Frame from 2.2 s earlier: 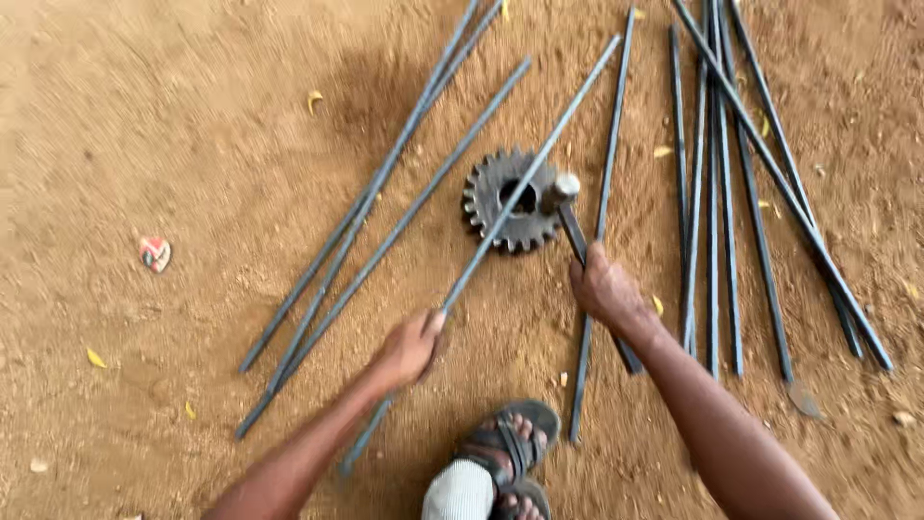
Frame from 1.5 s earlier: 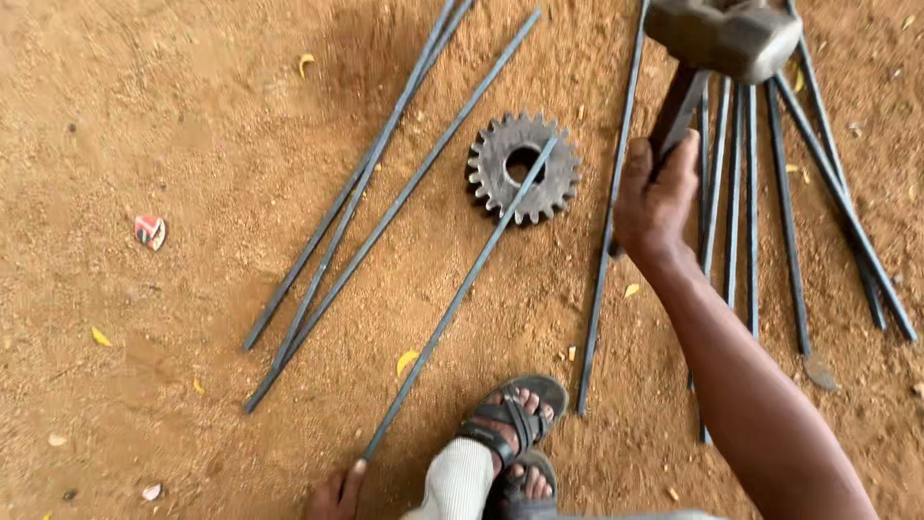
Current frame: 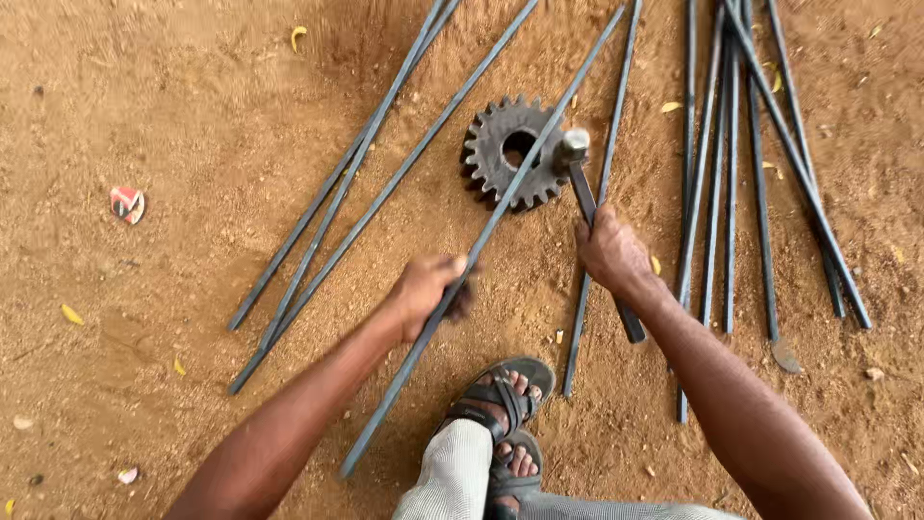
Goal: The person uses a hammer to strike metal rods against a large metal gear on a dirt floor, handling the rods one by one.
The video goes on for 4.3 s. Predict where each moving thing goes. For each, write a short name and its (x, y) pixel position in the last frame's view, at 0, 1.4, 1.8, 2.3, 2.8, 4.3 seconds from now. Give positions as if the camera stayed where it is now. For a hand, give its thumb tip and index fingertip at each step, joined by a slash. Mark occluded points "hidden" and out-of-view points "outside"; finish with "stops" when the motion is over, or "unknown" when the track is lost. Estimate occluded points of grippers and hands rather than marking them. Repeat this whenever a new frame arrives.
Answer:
hammer with metal handle: (583, 194) (589, 181) (571, 168) (556, 170) (564, 161) (594, 326)
square metal rod: (492, 224) (487, 194) (485, 191) (481, 195) (469, 216) (643, 209)
left hand: (459, 264)/(477, 275) (431, 267)/(431, 266) (417, 281)/(415, 275) (391, 320)/(391, 304) (373, 355)/(369, 339) (617, 139)/(664, 132)
right hand: (585, 218)/(595, 228) (582, 212)/(589, 223) (569, 184)/(575, 190) (559, 188)/(572, 183) (559, 198)/(568, 213) (557, 250)/(565, 226)

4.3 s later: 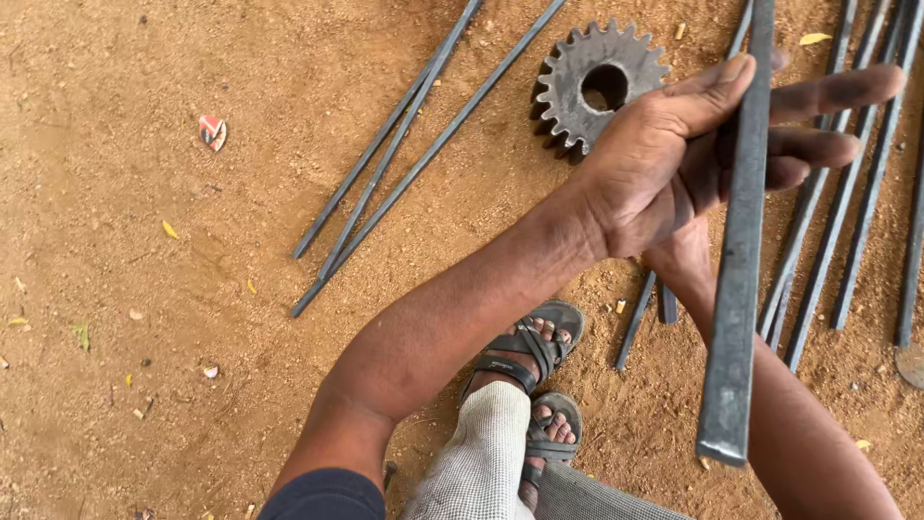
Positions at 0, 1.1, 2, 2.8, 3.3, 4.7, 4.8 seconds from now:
hammer with metal handle: (666, 300) (637, 122) (664, 96) (673, 303) (674, 304) (662, 146) (662, 151)
square metal rod: (751, 159) (562, 138) (726, 167) (744, 178) (746, 177) (567, 131) (566, 138)
left hand: (730, 63)/(801, 54) (478, 260)/(481, 248) (705, 86)/(771, 73) (710, 79)/(763, 94) (716, 78)/(763, 99) (482, 260)/(479, 239) (501, 233)/(508, 232)
right hand: (633, 211)/(648, 184) (641, 151)/(653, 157) (635, 197)/(661, 157) (627, 205)/(649, 162) (627, 211)/(644, 173) (652, 179)/(666, 188) (649, 187)/(663, 194)

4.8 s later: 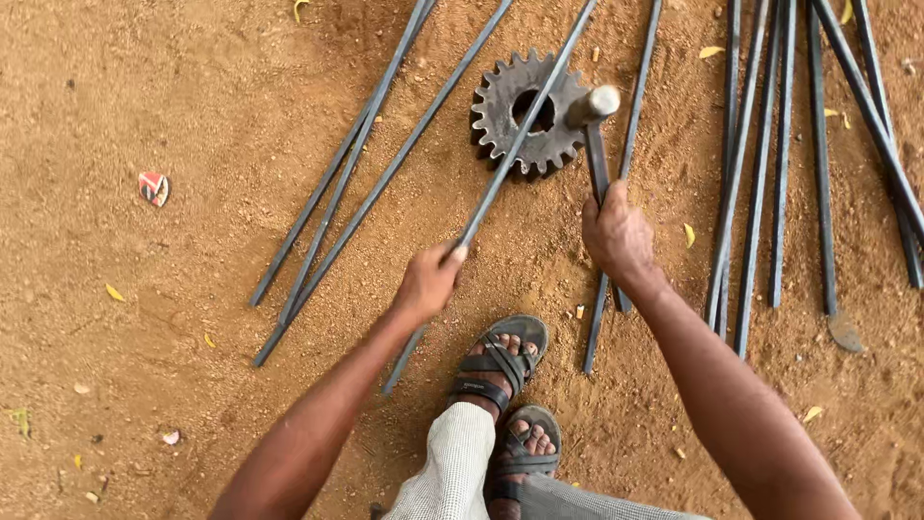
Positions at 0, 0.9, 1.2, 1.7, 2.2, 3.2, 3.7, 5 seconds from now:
hammer with metal handle: (598, 162) (626, 293) (626, 295) (627, 293) (631, 293) (600, 163) (627, 295) (639, 103)
square metal rod: (508, 159) (635, 153) (630, 151) (631, 147) (580, 156) (546, 125) (670, 88) (513, 164)
left hand: (459, 255)/(466, 252) (595, 71)/(650, 88) (592, 68)/(645, 80) (590, 65)/(640, 70) (563, 98)/(612, 101) (518, 173)/(525, 196) (641, 23)/(677, 40) (451, 286)/(455, 289)
right hand: (591, 196)/(605, 201) (595, 191)/(614, 172) (599, 190)/(618, 174) (607, 188)/(626, 179) (593, 195)/(610, 191) (594, 198)/(606, 202) (587, 194)/(599, 186) (613, 152)/(626, 160)

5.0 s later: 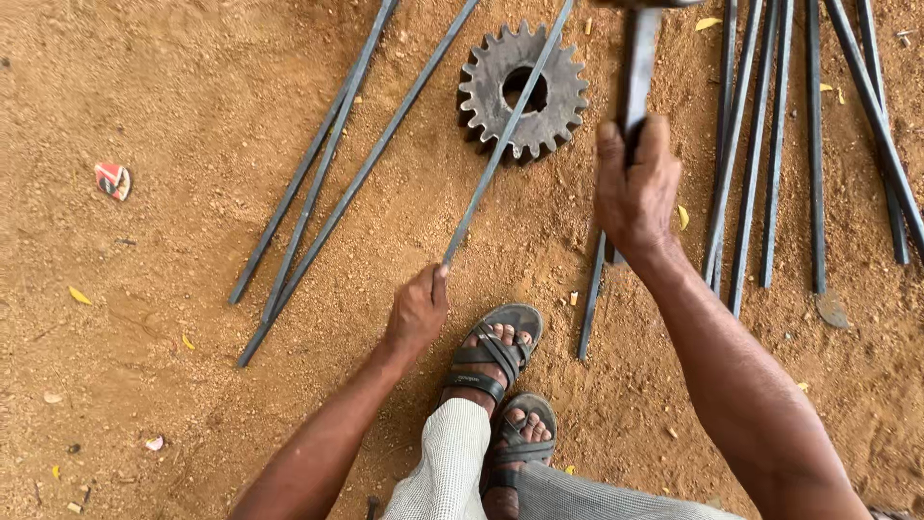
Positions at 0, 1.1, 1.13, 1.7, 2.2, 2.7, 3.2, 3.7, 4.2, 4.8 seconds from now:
hammer with metal handle: (635, 79) (628, 277) (628, 282) (589, 74) (582, 79) (632, 284) (601, 134) (639, 74) (616, 99) (604, 131)
square metal rod: (502, 144) (612, 137) (621, 142) (649, 137) (653, 127) (663, 126) (500, 163) (487, 213) (484, 211) (537, 171)
left hand: (441, 274)/(445, 276) (563, 86)/(618, 113) (569, 79)/(623, 109) (594, 66)/(641, 111) (547, 36)/(634, 99) (579, 34)/(654, 99) (457, 292)/(460, 281) (432, 350)/(432, 377) (426, 346)/(426, 377) (509, 162)/(539, 217)
right hand: (608, 131)/(621, 140) (596, 178)/(607, 176) (598, 180)/(609, 177) (608, 183)/(618, 181) (605, 177)/(616, 177) (602, 174)/(613, 175) (593, 178)/(607, 182) (615, 133)/(628, 149) (593, 144)/(604, 156) (592, 166)/(606, 170)

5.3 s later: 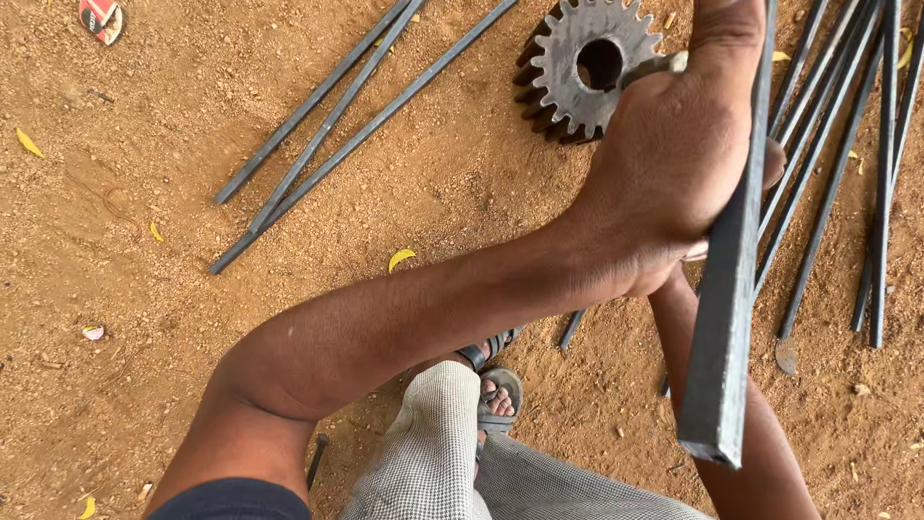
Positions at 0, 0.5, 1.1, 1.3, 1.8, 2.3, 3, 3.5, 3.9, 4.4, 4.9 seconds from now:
hammer with metal handle: (653, 69) (660, 77) (646, 137) (639, 145) (646, 164) (655, 234) (647, 225) (658, 219) (788, 61) (698, 39) (744, 42)
square metal rod: (752, 173) (733, 174) (563, 176) (494, 84) (453, 58) (463, 47) stops
square metal rod: (572, 329) (572, 329) (572, 329) (572, 329) (572, 329) (674, 156) (670, 84) (481, 165) (452, 201) stops
left hand: (696, 13)/(754, 145) (724, 82)/(782, 120) (593, 115)/(602, 148) (409, 172)/(400, 168) (371, 115)/(354, 113) (606, 295)/(582, 298) (515, 122)/(496, 149) (352, 277)/(337, 307) (324, 316)/(309, 356) (317, 318)/(297, 361) (326, 305)/(311, 348)
right hand: (627, 172)/(636, 174) (625, 171)/(634, 175) (615, 175)/(623, 178) (619, 184)/(630, 191) (628, 199)/(638, 213) (652, 257)/(657, 269) (642, 252)/(642, 264) (650, 238)/(650, 257) (727, 124)/(732, 140) (658, 86)/(661, 103) (692, 98)/(688, 119)

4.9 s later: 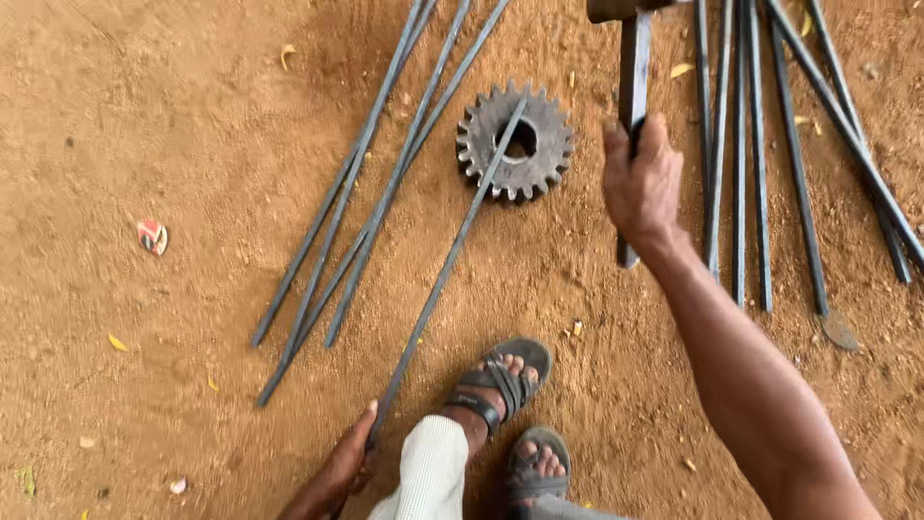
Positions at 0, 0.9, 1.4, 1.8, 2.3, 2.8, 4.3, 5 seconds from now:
hammer with metal handle: (634, 75) (584, 183) (658, 288) (567, 140) (574, 152) (574, 151) (596, 147) (587, 111)
square metal rod: (437, 289) (499, 213) (613, 158) (628, 165) (635, 181) (640, 197) (505, 188) (498, 198)
left hand: (368, 408)/(365, 452) (467, 255)/(497, 272) (576, 138)/(621, 149) (577, 140)/(643, 167) (561, 152)/(620, 190) (563, 152)/(622, 198) (459, 290)/(450, 264) (419, 365)/(411, 336)
right hand: (613, 131)/(620, 147) (588, 206)/(601, 226) (586, 203)/(594, 208) (578, 210)/(591, 198) (574, 215)/(595, 189) (562, 227)/(590, 193) (564, 177)/(574, 184) (571, 159)/(585, 170)

